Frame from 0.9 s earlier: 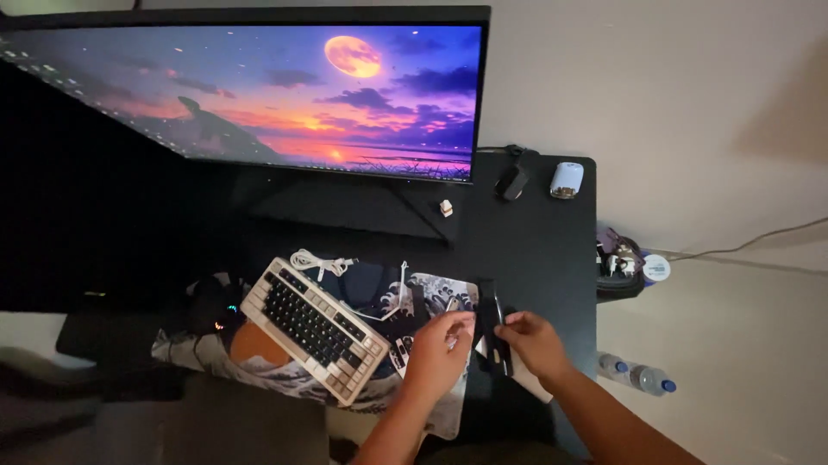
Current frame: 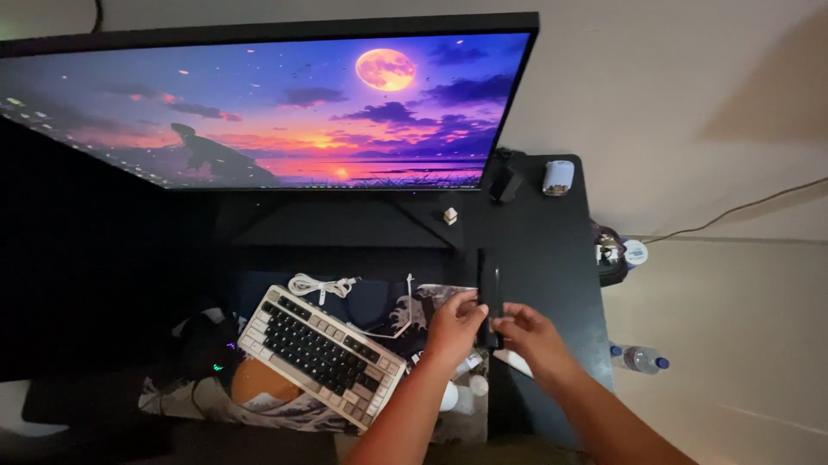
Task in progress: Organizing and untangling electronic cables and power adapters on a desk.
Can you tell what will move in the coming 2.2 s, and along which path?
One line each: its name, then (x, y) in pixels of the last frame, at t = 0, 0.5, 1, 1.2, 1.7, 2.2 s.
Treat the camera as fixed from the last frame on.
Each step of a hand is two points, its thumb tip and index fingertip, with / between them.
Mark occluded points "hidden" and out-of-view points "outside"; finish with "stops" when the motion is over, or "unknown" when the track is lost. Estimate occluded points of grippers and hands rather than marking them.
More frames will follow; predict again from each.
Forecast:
long black bar-shaped device: (489, 298) (472, 240) stops
white rectangular box: (520, 366) (520, 366) (520, 366) (520, 366) (533, 364) (524, 316)
left hand: (483, 307)/(480, 294) (443, 336)/(452, 325) (455, 341)/(461, 329) (470, 343)/(479, 330) (524, 369)/(531, 359) (544, 345)/(517, 312)
right hand: (497, 321)/(501, 307) (473, 262)/(478, 254) (473, 264)/(483, 250) (484, 269)/(486, 250) (543, 400)/(551, 348) (536, 351)/(548, 319)

